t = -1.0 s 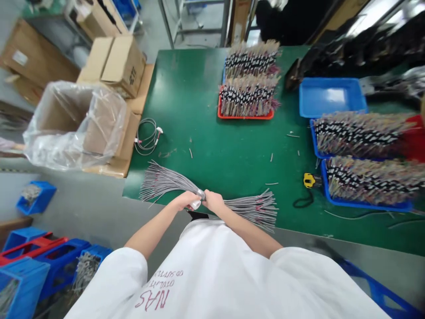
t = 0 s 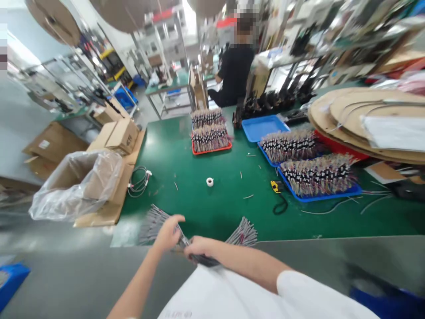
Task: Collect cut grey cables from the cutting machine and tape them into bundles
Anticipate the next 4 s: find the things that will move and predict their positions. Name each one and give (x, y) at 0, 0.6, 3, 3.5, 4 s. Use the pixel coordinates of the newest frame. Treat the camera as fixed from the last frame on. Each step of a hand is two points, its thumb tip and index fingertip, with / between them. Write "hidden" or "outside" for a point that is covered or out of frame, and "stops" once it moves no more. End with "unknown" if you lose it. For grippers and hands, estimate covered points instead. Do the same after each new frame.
thick grey cable bundle: (187, 245) outside hidden hidden hidden
left hand: (178, 229)/(186, 218) outside unknown

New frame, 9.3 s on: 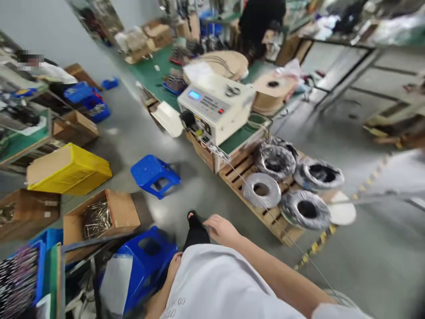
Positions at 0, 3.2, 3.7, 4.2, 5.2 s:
thin bunch of grey cables: hidden (168, 120) (168, 120) (168, 122) (158, 140)

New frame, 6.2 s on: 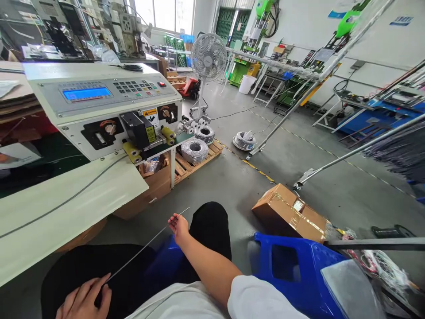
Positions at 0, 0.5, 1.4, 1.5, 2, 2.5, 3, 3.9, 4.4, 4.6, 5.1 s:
thin bunch of grey cables: (136, 256) (131, 272) (117, 274) (115, 278) (113, 276) (120, 275) (119, 274) (140, 254) (132, 264) (129, 268) (118, 282)
cut grey cable: (66, 200) (66, 200) (46, 227) (47, 232) outside outside hidden hidden hidden hidden hidden
cut grey cable: hidden hidden hidden hidden hidden (31, 217) (31, 217) (31, 217) (38, 221) (32, 228) (55, 300)
left hand: (104, 288)/(108, 273) (87, 238)/(89, 222) (81, 227)/(63, 208) (73, 233)/(58, 214) (89, 308)/(98, 286) (106, 298)/(111, 286) (102, 295)/(106, 279) (93, 260)/(97, 245) (93, 209)/(59, 195) (83, 217)/(49, 207) (75, 283)/(79, 276)
right hand: (175, 215)/(173, 214) (165, 219)/(164, 221) (155, 223)/(151, 223) (156, 223)/(151, 223) (154, 224)/(147, 223) (156, 226)/(149, 225) (160, 224)/(157, 226) (166, 215)/(164, 215) unknown

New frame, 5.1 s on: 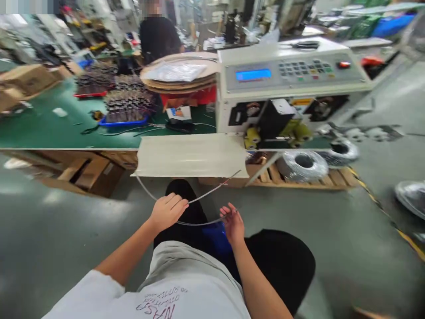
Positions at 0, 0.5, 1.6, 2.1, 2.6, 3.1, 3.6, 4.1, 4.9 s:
thin bunch of grey cables: (193, 224) (203, 225) (196, 222) (194, 221) (194, 222) (204, 224) (204, 223) (208, 223) (197, 220)
cut grey cable: (176, 206) (171, 222) hidden hidden hidden hidden hidden hidden hidden
cut grey cable: hidden (207, 164) (207, 164) (207, 164) (191, 174) (188, 224) hidden hidden hidden
cut grey cable: hidden hidden hidden hidden hidden hidden (201, 145) (201, 145) (187, 164)
left hand: (185, 206)/(185, 203) (198, 226)/(196, 227) (180, 225)/(183, 221) (193, 194)/(199, 186) (192, 177)/(189, 166) (199, 227)/(200, 223) (199, 227)/(201, 223) (205, 226)/(202, 224) (201, 182)/(204, 172)
right hand: (233, 208)/(229, 204) (234, 212)/(230, 207) (239, 210)/(236, 211) (238, 212)/(234, 207) (239, 213)/(236, 209) (235, 211)/(231, 205) stops

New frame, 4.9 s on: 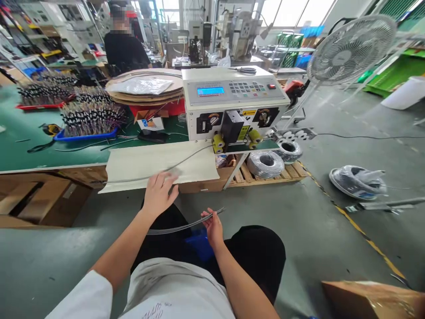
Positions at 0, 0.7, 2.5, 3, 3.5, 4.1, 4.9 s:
cut grey cable: (161, 173) (149, 189) hidden hidden hidden hidden hidden
cut grey cable: hidden hidden (162, 165) (162, 165) (162, 165) (157, 211) (147, 225)
left hand: (175, 188)/(177, 178) (149, 195)/(153, 189) (221, 214)/(214, 213) (220, 216)/(212, 211) (188, 183)/(190, 169) (162, 212)/(167, 206) (160, 233)/(164, 225)
right hand: (215, 212)/(209, 210) (211, 212)/(207, 209) (207, 216)/(201, 215) (204, 217)/(199, 222) (204, 217)/(200, 219) (202, 216)/(197, 215) (212, 214)/(209, 215)

